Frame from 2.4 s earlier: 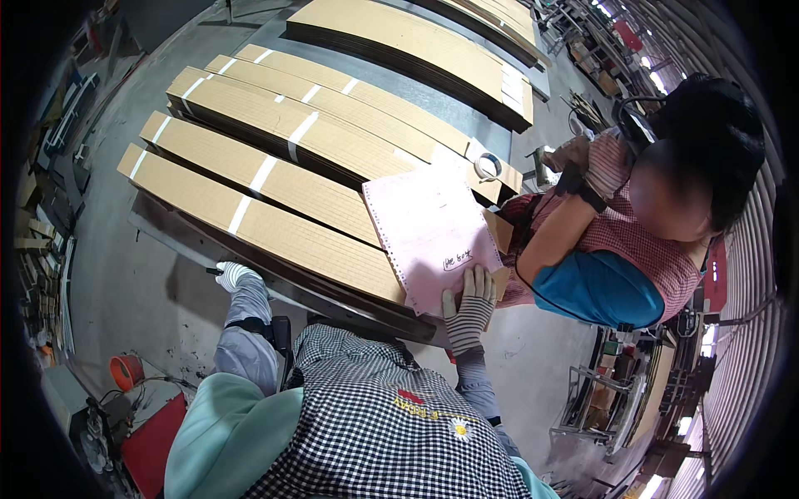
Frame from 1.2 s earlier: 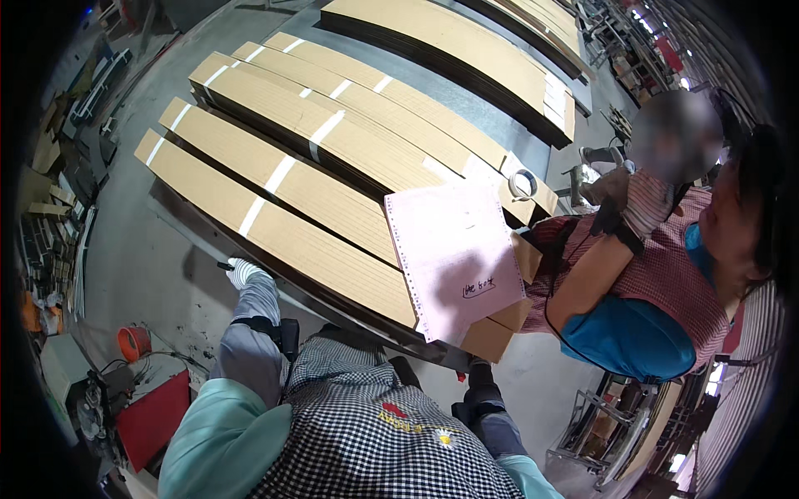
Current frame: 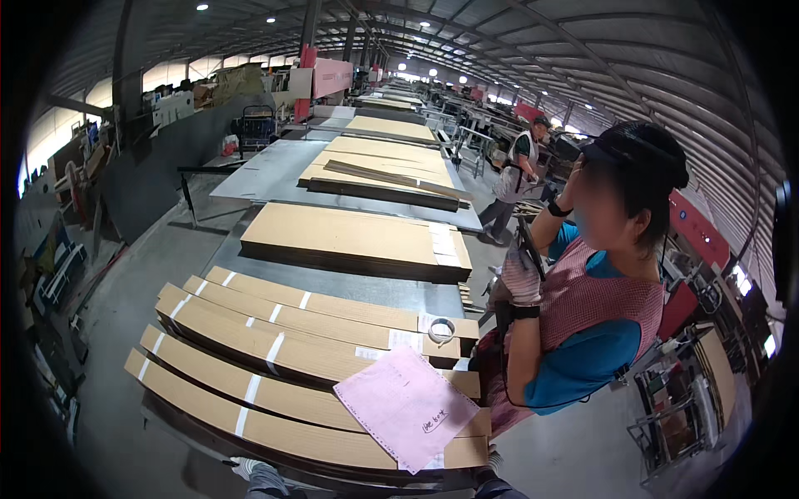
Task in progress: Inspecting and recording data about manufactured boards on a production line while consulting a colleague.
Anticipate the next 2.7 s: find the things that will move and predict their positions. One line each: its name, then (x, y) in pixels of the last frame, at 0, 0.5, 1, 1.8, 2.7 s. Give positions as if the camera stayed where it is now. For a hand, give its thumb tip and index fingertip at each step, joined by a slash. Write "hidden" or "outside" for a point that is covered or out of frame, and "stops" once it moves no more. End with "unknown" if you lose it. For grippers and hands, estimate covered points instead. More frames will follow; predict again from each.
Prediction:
right hand: (409, 439)/(407, 444) (408, 446)/(407, 448) (417, 461)/(413, 460) (437, 482)/(432, 480) (437, 490)/(431, 485)

